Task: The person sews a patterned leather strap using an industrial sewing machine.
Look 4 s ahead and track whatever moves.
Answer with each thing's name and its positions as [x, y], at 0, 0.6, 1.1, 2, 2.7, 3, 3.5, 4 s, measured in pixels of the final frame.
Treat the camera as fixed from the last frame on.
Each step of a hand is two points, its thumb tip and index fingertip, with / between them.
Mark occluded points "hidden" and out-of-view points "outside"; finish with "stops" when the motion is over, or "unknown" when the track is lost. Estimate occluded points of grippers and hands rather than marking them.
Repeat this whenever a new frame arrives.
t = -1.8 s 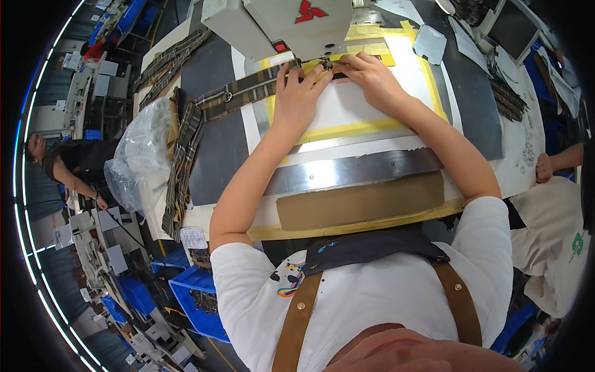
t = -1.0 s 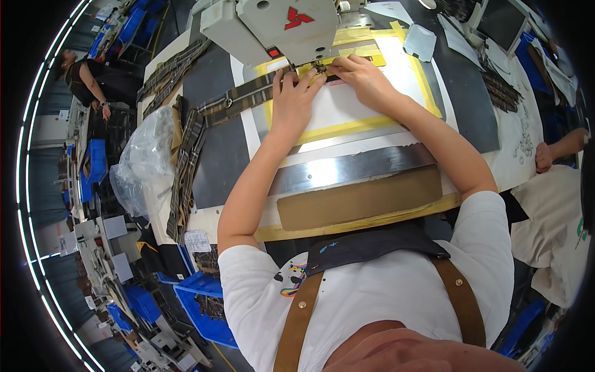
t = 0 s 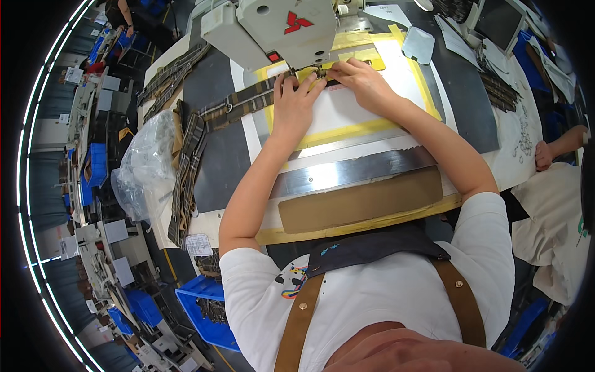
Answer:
plaid strap with zipper: [271, 91] [270, 90] [270, 89] [266, 91] [258, 96] [255, 98] [251, 98] [248, 100]
white sewing template with yellow hinged clamp: [338, 105] [337, 104] [336, 103] [331, 103] [326, 105] [323, 106] [319, 107] [317, 109]
left hand: [304, 98]/[323, 80] [304, 97]/[323, 79] [307, 95]/[320, 78] [298, 98]/[312, 77] [292, 99]/[303, 79] [289, 100]/[300, 79] [283, 103]/[294, 82] [279, 106]/[290, 85]
right hand: [351, 84]/[330, 72] [348, 82]/[330, 72] [348, 83]/[329, 73] [365, 81]/[349, 69] [366, 83]/[343, 71] [364, 84]/[342, 72] [358, 88]/[337, 75] [355, 93]/[333, 79]

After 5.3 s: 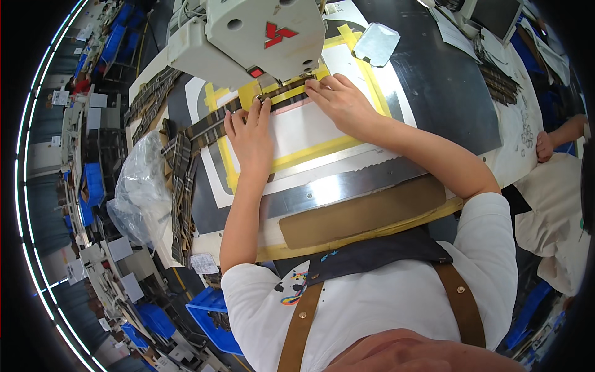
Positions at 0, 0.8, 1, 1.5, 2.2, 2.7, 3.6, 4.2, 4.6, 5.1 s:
plaid strap with zipper: [227, 120] [225, 118] [238, 111] [263, 97] stops
white sewing template with yellow hinged clamp: [297, 122] [297, 121] [310, 115] [337, 101] [333, 105] stops
left hand: [261, 123]/[266, 101] [261, 122]/[267, 98] [276, 114]/[282, 91] [301, 100]/[310, 77] [300, 101]/[310, 78] [301, 103]/[311, 80] stops
right hand: [330, 103]/[312, 87] [330, 104]/[310, 88] [348, 94]/[330, 80] [366, 76]/[355, 68] [337, 85]/[321, 75] stops

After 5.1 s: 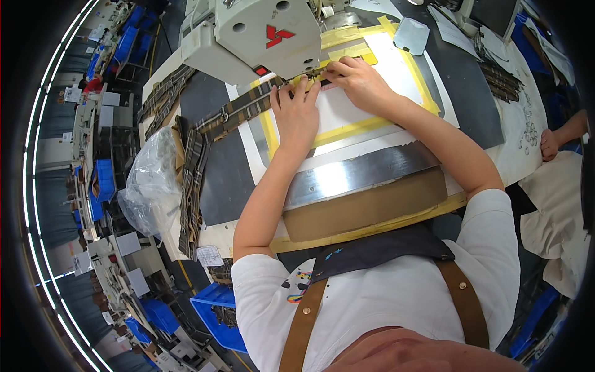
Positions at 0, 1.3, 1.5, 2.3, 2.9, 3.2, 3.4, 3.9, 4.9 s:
plaid strap with zipper: [268, 96] [260, 98] [257, 99] [250, 103] [246, 106] [243, 107] [242, 107] [239, 110] [237, 112]
white sewing template with yellow hinged clamp: [336, 102] [328, 104] [327, 103] [318, 105] [317, 107] [315, 108] [313, 109] [311, 111] [308, 112]
left hand: [306, 103]/[316, 82] [307, 99]/[305, 79] [304, 100]/[303, 81] [295, 102]/[294, 84] [290, 104]/[288, 87] [292, 104]/[285, 89] [290, 105]/[283, 90] [284, 107]/[277, 92] unknown
right hand: [341, 83]/[327, 77] [345, 82]/[328, 75] [353, 80]/[337, 73] [348, 80]/[332, 73] [349, 81]/[330, 74] [346, 85]/[327, 76] [345, 87]/[326, 78] [342, 89]/[327, 82] [338, 90]/[326, 81]

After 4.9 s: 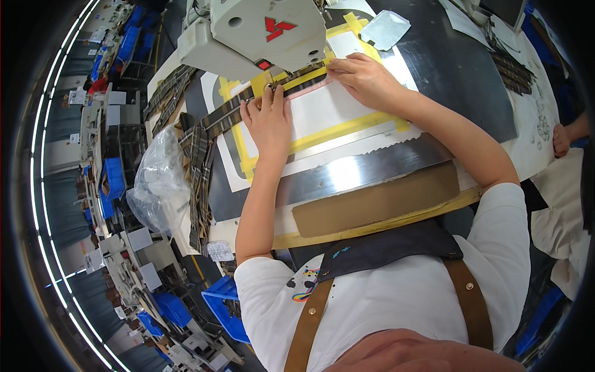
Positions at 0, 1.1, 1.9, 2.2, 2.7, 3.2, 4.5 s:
plaid strap with zipper: [241, 107] [295, 95] [314, 92] [312, 92] [297, 98] [296, 90] [339, 149]
white sewing template with yellow hinged clamp: [314, 104] [371, 103] [395, 105] [393, 104] [386, 104] stops
right hand: [344, 81]/[331, 72] [400, 74]/[398, 71] [413, 55]/[406, 47] [388, 38]/[380, 16] [376, 87]/[374, 82] [377, 87]/[375, 82] [427, 154]/[422, 141]

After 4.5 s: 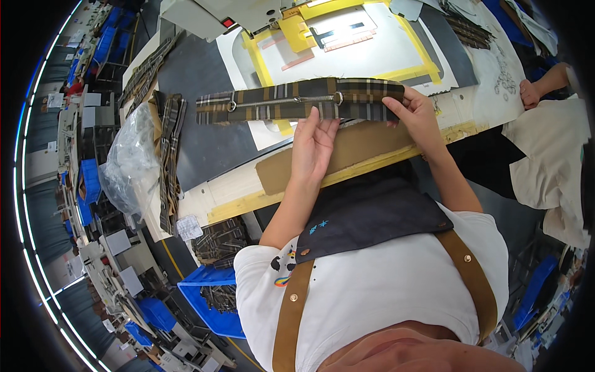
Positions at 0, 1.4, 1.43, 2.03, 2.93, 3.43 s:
plaid strap with zipper: [299, 100] [310, 111] [310, 112] [313, 104] [335, 110] [344, 122]
left hand: [312, 109]/[318, 101] [325, 120]/[322, 102] [327, 121]/[322, 101] [320, 111]/[322, 104] [276, 123]/[279, 116] [244, 161]/[257, 172]
right hand: [386, 97]/[380, 88] [397, 108]/[390, 96] [397, 108]/[390, 96] [422, 104]/[395, 103] [453, 114]/[449, 110] [446, 91]/[444, 91]

